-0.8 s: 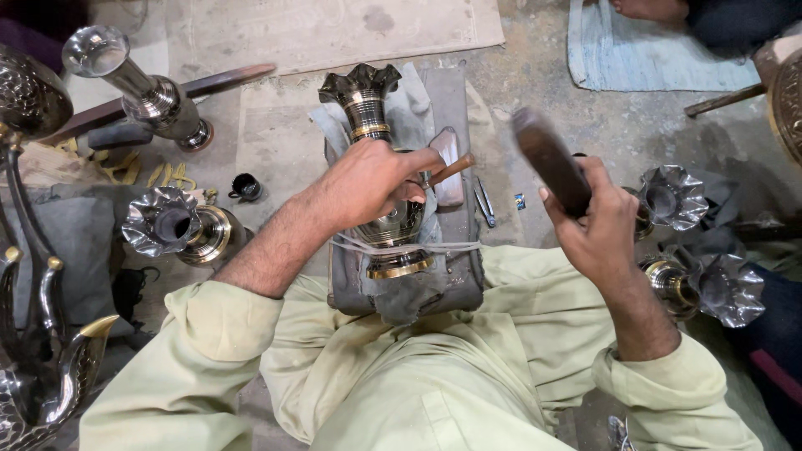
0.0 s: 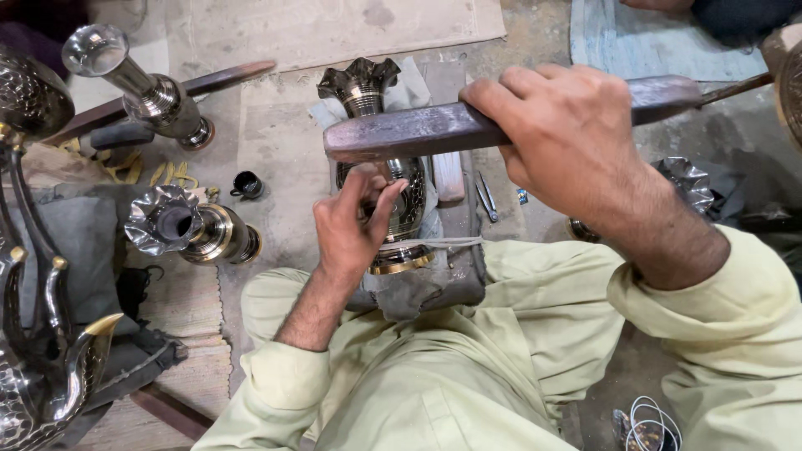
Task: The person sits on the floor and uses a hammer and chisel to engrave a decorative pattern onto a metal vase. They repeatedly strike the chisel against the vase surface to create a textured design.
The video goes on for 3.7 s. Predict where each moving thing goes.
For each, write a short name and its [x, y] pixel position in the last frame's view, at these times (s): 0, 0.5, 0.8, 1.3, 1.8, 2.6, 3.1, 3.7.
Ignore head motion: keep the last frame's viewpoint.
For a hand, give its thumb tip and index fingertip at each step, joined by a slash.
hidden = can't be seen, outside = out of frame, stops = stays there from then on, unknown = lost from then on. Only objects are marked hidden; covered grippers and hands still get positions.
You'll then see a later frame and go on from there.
dark wooden mallet stick: [514, 119] [568, 109] [541, 100] [554, 147] [573, 161] [504, 245] [461, 276] [458, 279]
small chisel with brown handle: [422, 160] [404, 154] [412, 162] [430, 159] [447, 174] [321, 198] [296, 288] [226, 345]
left hand: [399, 185]/[375, 171] [409, 179]/[392, 155] [413, 182]/[403, 155] [425, 185]/[418, 158] [426, 198]/[437, 169] [342, 225]/[336, 203] [317, 306]/[310, 289] [249, 349]/[242, 339]
right hand: [513, 138]/[489, 107] [559, 128]/[543, 90] [546, 125]/[551, 86] [562, 167]/[562, 136] [550, 194]/[568, 174] [485, 249]/[482, 249] [442, 276]/[445, 277] [436, 276]/[441, 275]

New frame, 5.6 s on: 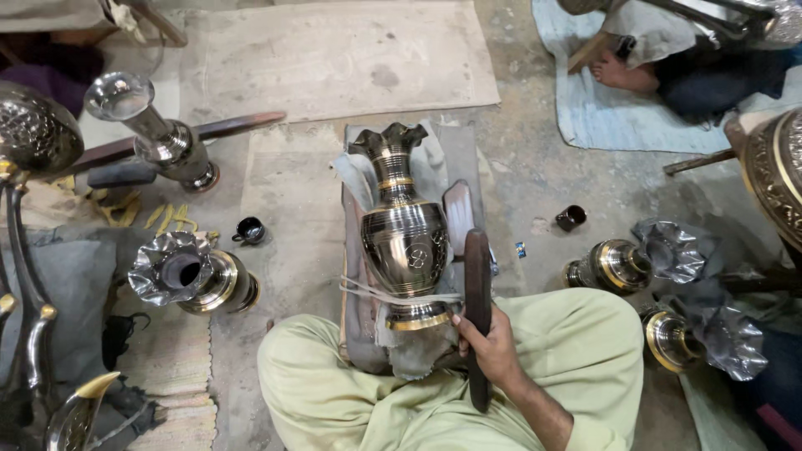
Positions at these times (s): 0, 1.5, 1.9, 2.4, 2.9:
dark wooden mallet stick: [477, 316] [514, 258] [535, 202] [539, 242] [563, 212]
small chisel with brown handle: hidden [438, 185] [451, 196] [464, 223] [453, 194]
left hand: [255, 436]/[250, 435] [435, 220]/[431, 188] [438, 229]/[441, 201] [439, 247]/[457, 222] [438, 224]/[442, 193]
right hand: [456, 319]/[462, 322] [504, 284]/[498, 259] [535, 222]/[545, 199] [538, 261]/[549, 242] [539, 237]/[551, 220]

